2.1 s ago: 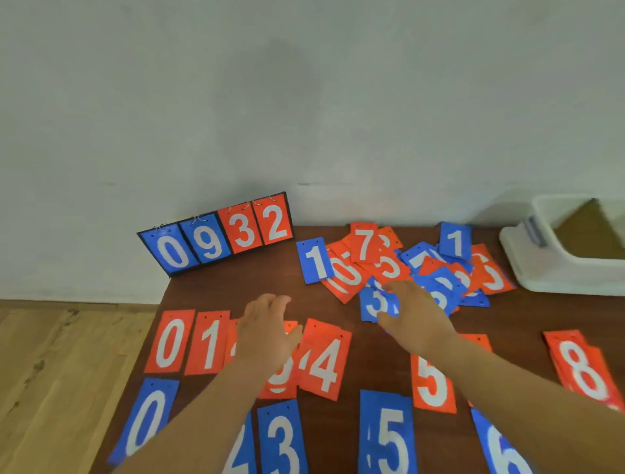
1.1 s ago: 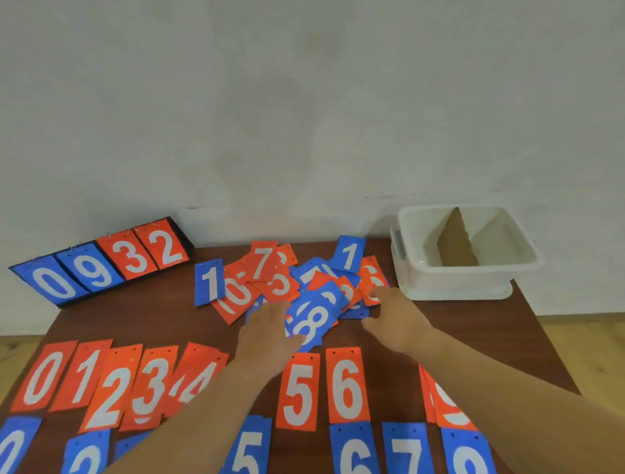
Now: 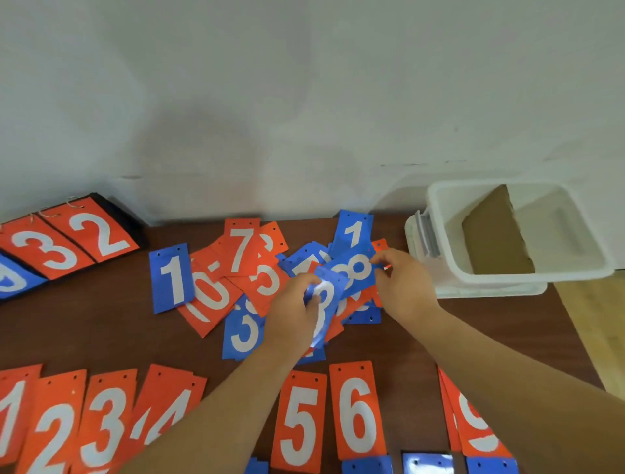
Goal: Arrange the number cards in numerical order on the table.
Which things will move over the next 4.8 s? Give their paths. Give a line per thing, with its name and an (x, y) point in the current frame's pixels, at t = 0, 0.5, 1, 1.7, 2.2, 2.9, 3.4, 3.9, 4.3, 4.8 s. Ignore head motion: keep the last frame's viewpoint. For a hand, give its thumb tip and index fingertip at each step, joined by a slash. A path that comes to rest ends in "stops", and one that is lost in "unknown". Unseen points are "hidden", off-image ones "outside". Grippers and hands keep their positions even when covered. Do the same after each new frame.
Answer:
blue number 8 card: (324, 305) (328, 329) outside outside outside outside outside stops
blue number 8 card: (352, 271) (431, 312) outside outside outside hidden hidden hidden hidden hidden
left hand: (317, 292)/(319, 281) (317, 302)/(318, 295) outside outside outside outside/(457, 440) (292, 413)/(260, 380) (197, 322)/(167, 300) (193, 285)/(175, 274) (176, 288)/(166, 278)
right hand: (383, 268)/(372, 263) (478, 287)/(461, 280) outside outside outside outside/(531, 450) (421, 390)/(416, 350) (336, 290)/(339, 271) (338, 250)/(357, 243) (363, 247)/(364, 239)

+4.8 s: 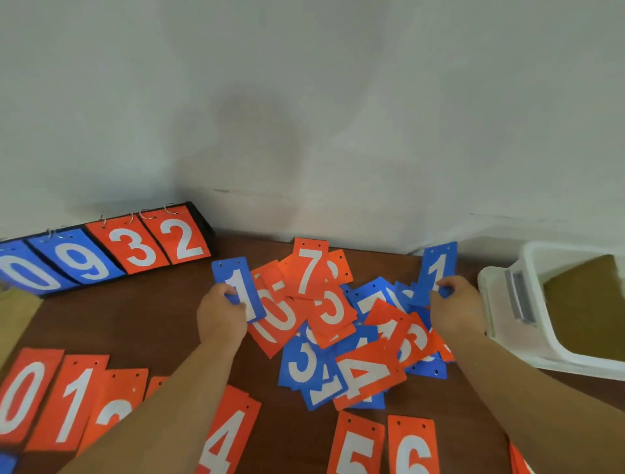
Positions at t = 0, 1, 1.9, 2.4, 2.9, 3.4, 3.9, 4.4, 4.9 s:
blue number 1 card: (238, 289) outside outside outside outside stops
blue number 1 card: (436, 273) outside outside outside hidden hidden hidden hidden hidden
left hand: (241, 302)/(234, 291) outside outside outside outside outside/(204, 457) outside/(296, 473) (266, 429)/(232, 375) (260, 312)/(238, 283)
right hand: (436, 294)/(439, 285) outside outside outside outside/(99, 456) outside outside (415, 450)/(417, 399) (329, 319)/(340, 300)

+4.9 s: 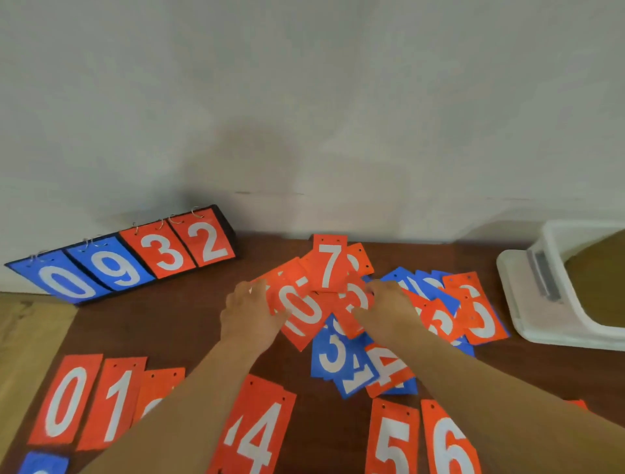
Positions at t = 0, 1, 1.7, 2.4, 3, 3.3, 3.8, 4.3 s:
red number 0 card: (298, 306) (281, 305) (390, 428) outside outside outside outside (238, 447)
red number 7 card: (329, 263) (345, 266) (541, 357) outside outside (512, 439) (505, 432) (505, 432)
left hand: (288, 307)/(264, 281) (254, 290)/(244, 267) (342, 431)/(387, 429) outside (439, 456)/(465, 453) (460, 443)/(484, 441) (459, 456)/(483, 446) outside/(175, 439)
right hand: (357, 309)/(365, 290) (347, 276)/(352, 262) (603, 434)/outside outside outside outside/(545, 426) outside outside

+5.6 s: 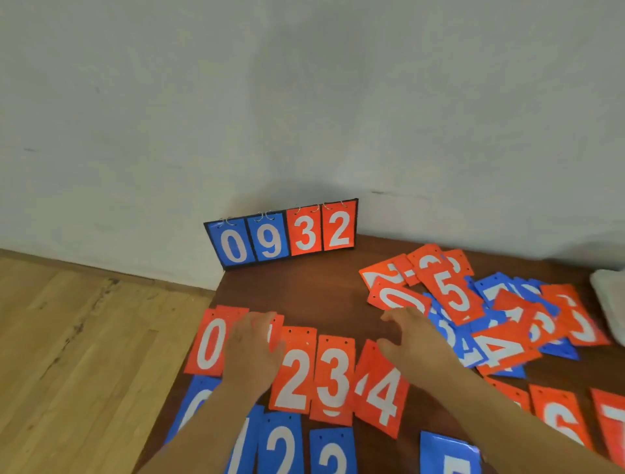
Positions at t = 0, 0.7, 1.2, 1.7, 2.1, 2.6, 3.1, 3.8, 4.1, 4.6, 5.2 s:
red number 5 card: (451, 291) (451, 291) (451, 291) (453, 297) (454, 298) (483, 275) (615, 410) outside (519, 437) (509, 428) (509, 428)
red number 1 card: (511, 307) (511, 307) (511, 307) (507, 305) (507, 305) (565, 281) outside outside outside (603, 448) (496, 412)
left hand: (282, 335)/(271, 309) (552, 375)/(525, 326) (467, 326)/(443, 294) (456, 293)/(438, 263) (458, 292)/(444, 266) (476, 257)/(484, 252) (598, 366)/outside (558, 435)/(579, 434) (523, 396)/(535, 394) (547, 388)/(550, 378) (476, 438)/(492, 419)
right hand: (378, 340)/(381, 316) outside (578, 343)/(570, 321) (513, 311)/(511, 293) (519, 307)/(508, 298) (585, 273)/(576, 270) outside outside outside (620, 406)/(611, 396) (547, 388)/(554, 376)

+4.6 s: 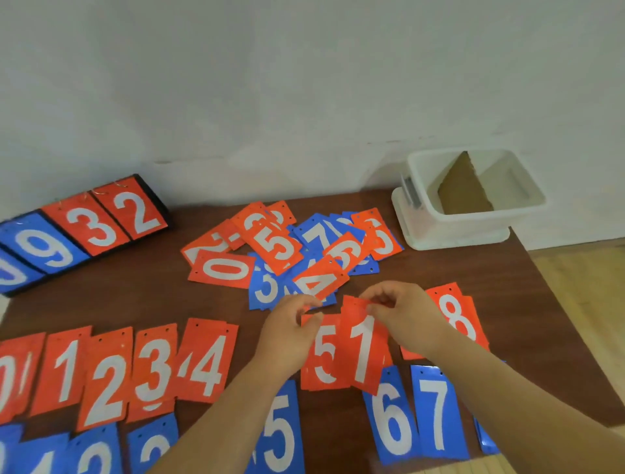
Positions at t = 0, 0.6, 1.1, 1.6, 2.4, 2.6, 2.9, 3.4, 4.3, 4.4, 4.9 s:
red number 1 card: (360, 345) (198, 366) (13, 422) (48, 370) (54, 370) stops
red number 0 card: (222, 269) (222, 269) (222, 269) (222, 269) (222, 269) (222, 269) (222, 269) (222, 269) (217, 261) (202, 258) (146, 380)
red number 4 card: (319, 281) (319, 281) (319, 281) (319, 281) (319, 281) (319, 281) (319, 281) (319, 281) (318, 276) (324, 266) (309, 304)
left hand: (318, 311)/(322, 301) (172, 399)/(173, 377) outside (15, 388)/(26, 367) (78, 341)/(60, 314) (143, 334)/(120, 305) (241, 338)/(213, 307) (218, 294)/(188, 271) (203, 259)/(198, 247) (193, 258)/(186, 246) (120, 363)/(118, 337)
right hand: (368, 306)/(359, 301) (239, 324)/(223, 315) (121, 372)/(110, 361) (134, 339)/(137, 318) (199, 313)/(207, 279) (285, 313)/(289, 276) (379, 313)/(375, 280) (331, 285)/(330, 266) (335, 262)/(334, 252) (343, 253)/(340, 243) (323, 263)/(312, 253)

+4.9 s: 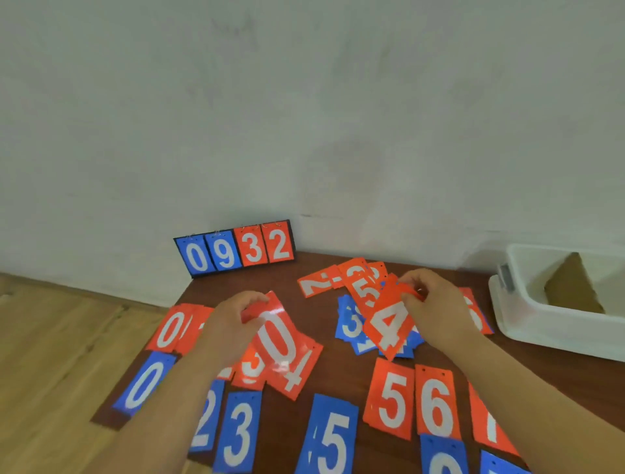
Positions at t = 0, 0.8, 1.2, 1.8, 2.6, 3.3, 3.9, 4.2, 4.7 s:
red number 0 card: (274, 332) (126, 307) (134, 305) (172, 326) stops
red number 4 card: (390, 319) (202, 314) (195, 306) (217, 321) (244, 301) (273, 353) (275, 368) hidden hidden
left hand: (263, 318)/(269, 300) (123, 288)/(129, 276) (140, 283)/(147, 276) (176, 306)/(183, 293) (222, 308)/(225, 285) (215, 349)/(218, 330) (310, 314)/(309, 286) (361, 330)/(355, 298) (358, 337)/(348, 304)
right hand: (406, 297)/(400, 286) (227, 292)/(217, 286) (221, 290)/(213, 287) (242, 309)/(234, 303) (277, 282)/(267, 276) (297, 336)/(306, 324) (428, 338)/(444, 319) (541, 366)/(555, 340) (520, 361)/(525, 338)

